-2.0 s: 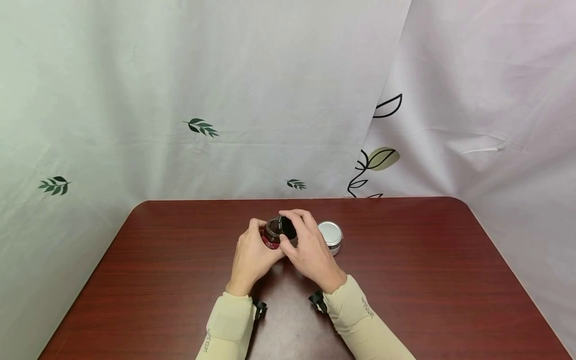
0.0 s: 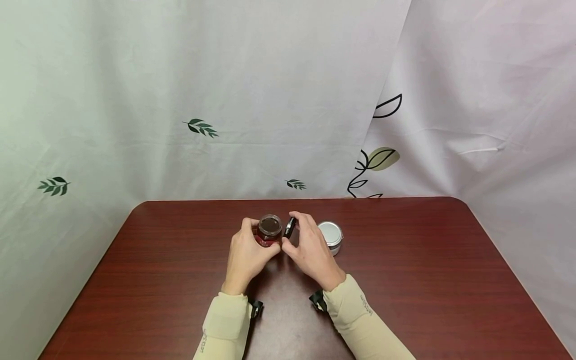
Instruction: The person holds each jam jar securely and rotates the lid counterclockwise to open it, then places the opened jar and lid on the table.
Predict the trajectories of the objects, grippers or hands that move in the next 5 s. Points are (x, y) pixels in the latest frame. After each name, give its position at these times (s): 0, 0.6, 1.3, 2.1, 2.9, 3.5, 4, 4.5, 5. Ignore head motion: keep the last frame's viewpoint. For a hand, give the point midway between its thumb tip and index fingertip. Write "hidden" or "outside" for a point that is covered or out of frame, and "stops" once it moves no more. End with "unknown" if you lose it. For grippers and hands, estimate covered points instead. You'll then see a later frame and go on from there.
black jar lid with white inside: (291, 228) (290, 231) (289, 235) (286, 238) (286, 240) stops
right hand: (282, 227) (282, 230) (282, 234) (281, 237) (282, 239) (282, 240) stops

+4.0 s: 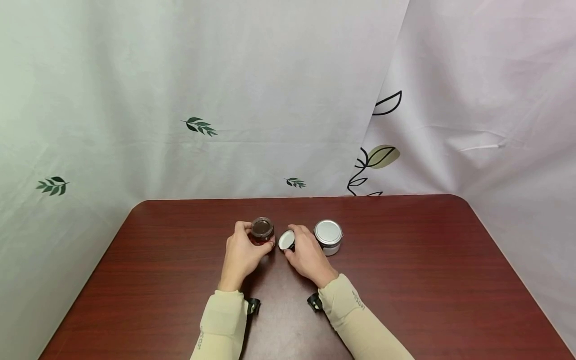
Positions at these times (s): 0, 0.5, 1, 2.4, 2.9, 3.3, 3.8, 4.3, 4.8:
left hand: (258, 236) (257, 236) (256, 236) (255, 234) (252, 230) (250, 227) (250, 224) (252, 223) (256, 222)
right hand: (283, 239) (285, 240) (285, 242) (284, 242) (283, 239) (285, 235) (292, 232) (303, 228) (313, 224)

